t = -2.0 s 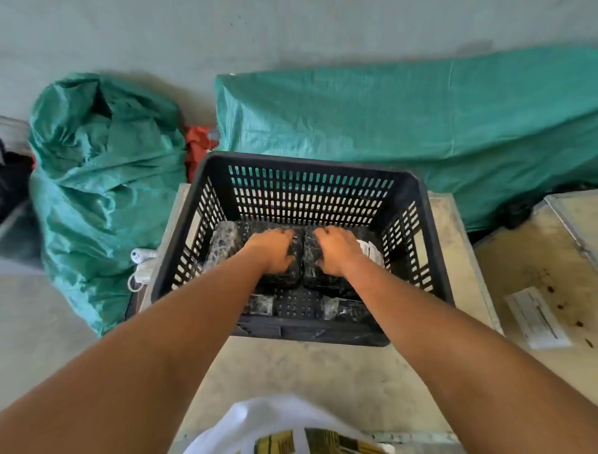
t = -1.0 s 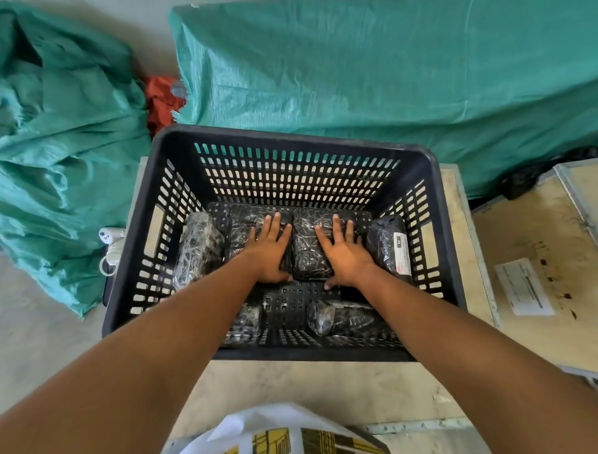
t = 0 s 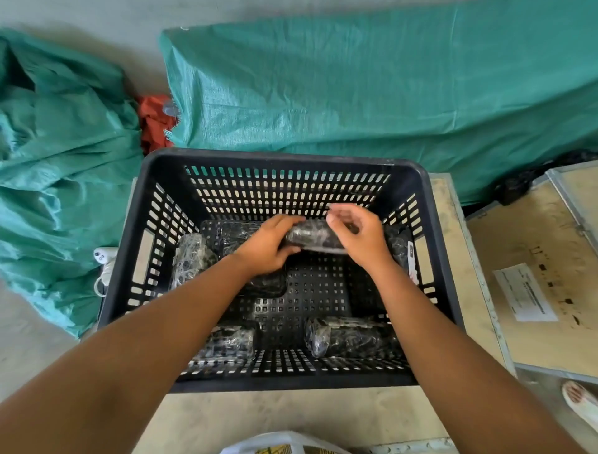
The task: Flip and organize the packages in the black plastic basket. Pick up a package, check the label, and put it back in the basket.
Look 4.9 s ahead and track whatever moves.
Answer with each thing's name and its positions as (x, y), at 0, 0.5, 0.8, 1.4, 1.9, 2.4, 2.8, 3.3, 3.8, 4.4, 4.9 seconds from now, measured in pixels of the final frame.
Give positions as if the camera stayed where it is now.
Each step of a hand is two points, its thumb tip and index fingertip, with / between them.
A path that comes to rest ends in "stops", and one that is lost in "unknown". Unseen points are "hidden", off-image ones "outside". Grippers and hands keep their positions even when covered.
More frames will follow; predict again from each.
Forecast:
black wrapped package with white label: (320, 237) (314, 243) (317, 246) (321, 254) (321, 254) (328, 261) (331, 305) stops
black package with red-printed label: (397, 255) (397, 255) (397, 255) (397, 255) (397, 255) (397, 255) (378, 282) (394, 266) (425, 281) (424, 342) (436, 333)
left hand: (294, 249)/(303, 219) (293, 214)/(297, 194) (310, 256)/(302, 214) (309, 272)/(301, 231) (309, 275)/(304, 236) (307, 290)/(319, 250) (301, 289)/(317, 253) (341, 288)/(360, 240) (372, 279)/(397, 218) (286, 206)/(272, 99) (375, 279)/(364, 192)
right hand: (327, 222)/(328, 209) (322, 233)/(326, 202) (325, 230)/(331, 205) (334, 269)/(332, 227) (328, 247)/(339, 221) (378, 272)/(384, 222) (362, 272)/(378, 232) (384, 243)/(399, 209) (419, 184)/(409, 190) (401, 288)/(425, 182) (389, 273)/(417, 206)

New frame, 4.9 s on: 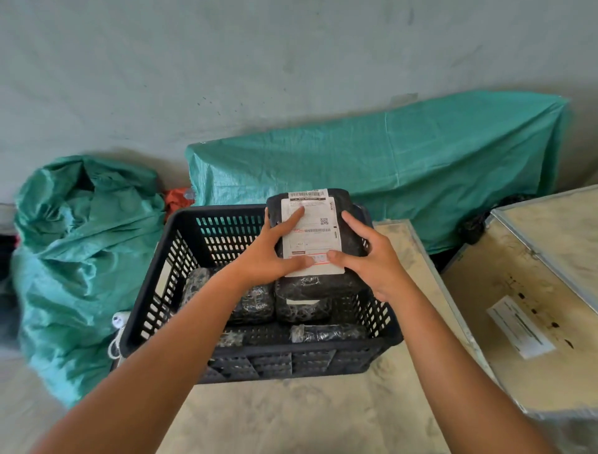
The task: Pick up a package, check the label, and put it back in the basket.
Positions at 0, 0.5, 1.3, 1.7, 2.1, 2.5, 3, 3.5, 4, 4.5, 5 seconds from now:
black package with red-printed label: (313, 242) (301, 264) (301, 280) (301, 275) (296, 304) stops
bubble-wrapped package with barcode label: (328, 333) (328, 333) (328, 333) (328, 333) (324, 338) (324, 331) (300, 262) (309, 209) (308, 238) (304, 264) (303, 264)
left hand: (314, 258)/(304, 208) (297, 280)/(284, 240) (298, 286)/(285, 247) (302, 302)/(310, 270) (302, 348)/(328, 324) (303, 337)/(323, 313) (268, 244)/(280, 224) (285, 213)/(280, 166) (296, 257)/(285, 217) (293, 278)/(284, 246) (288, 276)/(281, 249)
right hand: (326, 257)/(338, 214) (308, 276)/(319, 242) (311, 280)/(321, 248) (333, 305)/(318, 287) (340, 343)/(323, 326) (336, 322)/(327, 309) (324, 282)/(320, 258) (330, 236)/(333, 203) (320, 251)/(324, 217) (310, 274)/(319, 241) (309, 275)/(318, 248)

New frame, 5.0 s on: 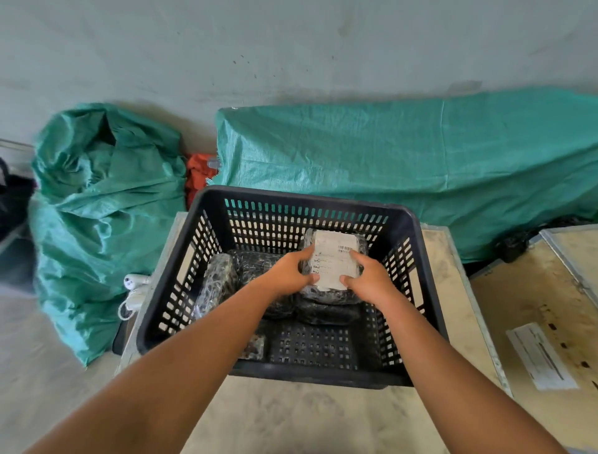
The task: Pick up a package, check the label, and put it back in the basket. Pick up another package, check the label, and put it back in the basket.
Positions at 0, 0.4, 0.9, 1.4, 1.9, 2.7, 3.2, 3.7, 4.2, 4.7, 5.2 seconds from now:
black wrapped package with creased label: (262, 281) (262, 281) (264, 281) (258, 278) (264, 254) (286, 253) (265, 235) (262, 265) (262, 281) (270, 273) (268, 271)
left hand: (318, 279)/(313, 246) (218, 234)/(222, 218) (194, 256)/(198, 224) (191, 256)/(195, 224) (200, 257)/(195, 222) (264, 261)/(274, 246) (252, 240)/(257, 216) (248, 276)/(244, 244) (249, 293)/(246, 256) (260, 297)/(254, 256) (264, 290)/(254, 250)
right hand: (341, 280)/(352, 250) (280, 262)/(284, 245) (254, 317)/(261, 271) (255, 302)/(259, 264) (264, 242)/(265, 232) (294, 224)/(288, 221) (268, 253)/(286, 210) (258, 282)/(280, 244) (267, 295)/(286, 265) (274, 290)/(290, 271) (275, 288)/(284, 268)

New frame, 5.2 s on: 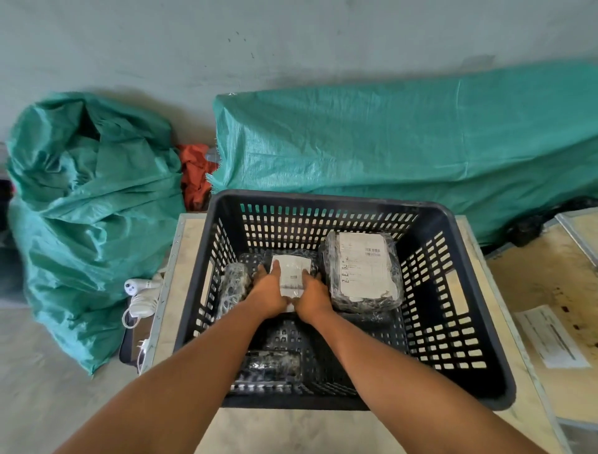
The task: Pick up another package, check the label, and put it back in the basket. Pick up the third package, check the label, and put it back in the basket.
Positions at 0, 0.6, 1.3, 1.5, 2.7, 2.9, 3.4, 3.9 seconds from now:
black wrapped package with creased label: (291, 279) (279, 304) stops
bubble-wrapped package with white label: (234, 288) (234, 288) (228, 311) (228, 309) (285, 253) (272, 235) (286, 251) (285, 270)
left hand: (288, 299)/(273, 256) (222, 248)/(219, 221) (204, 293)/(200, 255) (200, 293)/(200, 255) (249, 255)/(262, 214) (246, 250)/(249, 212) (271, 253)/(270, 226) (272, 276)/(269, 248)
right hand: (299, 296)/(305, 273) (255, 284)/(263, 265) (220, 313)/(234, 275) (222, 311)/(237, 276) (342, 195)/(325, 171) (327, 229)/(321, 191) (287, 273)/(297, 224) (284, 288)/(297, 244)

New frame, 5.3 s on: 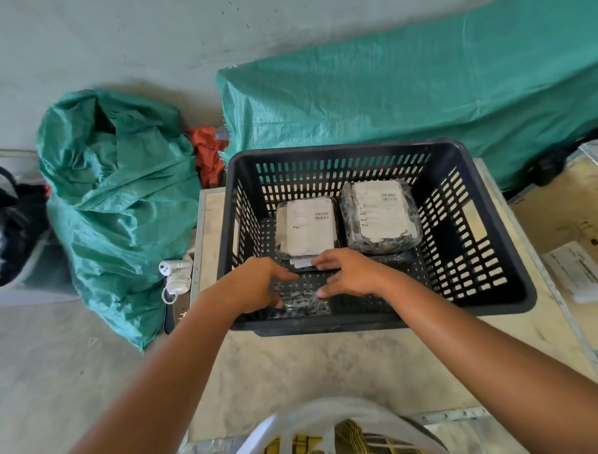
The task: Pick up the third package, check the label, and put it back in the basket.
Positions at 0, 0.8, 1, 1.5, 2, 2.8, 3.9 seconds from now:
plastic-wrapped package with large white label: (297, 300) (300, 292) (304, 287) (312, 250) (315, 205) (309, 197) (308, 216)
left hand: (280, 304)/(296, 271) (277, 305)/(294, 267) (288, 293)/(306, 260) (288, 224)/(314, 197) (273, 199)/(283, 136) (289, 206)/(285, 166) (299, 226)/(289, 188)
right hand: (317, 297)/(310, 265) (318, 303)/(305, 278) (325, 284)/(313, 268) (349, 235)/(344, 214) (359, 192)/(357, 150) (321, 213)/(333, 170) (309, 225)/(326, 191)

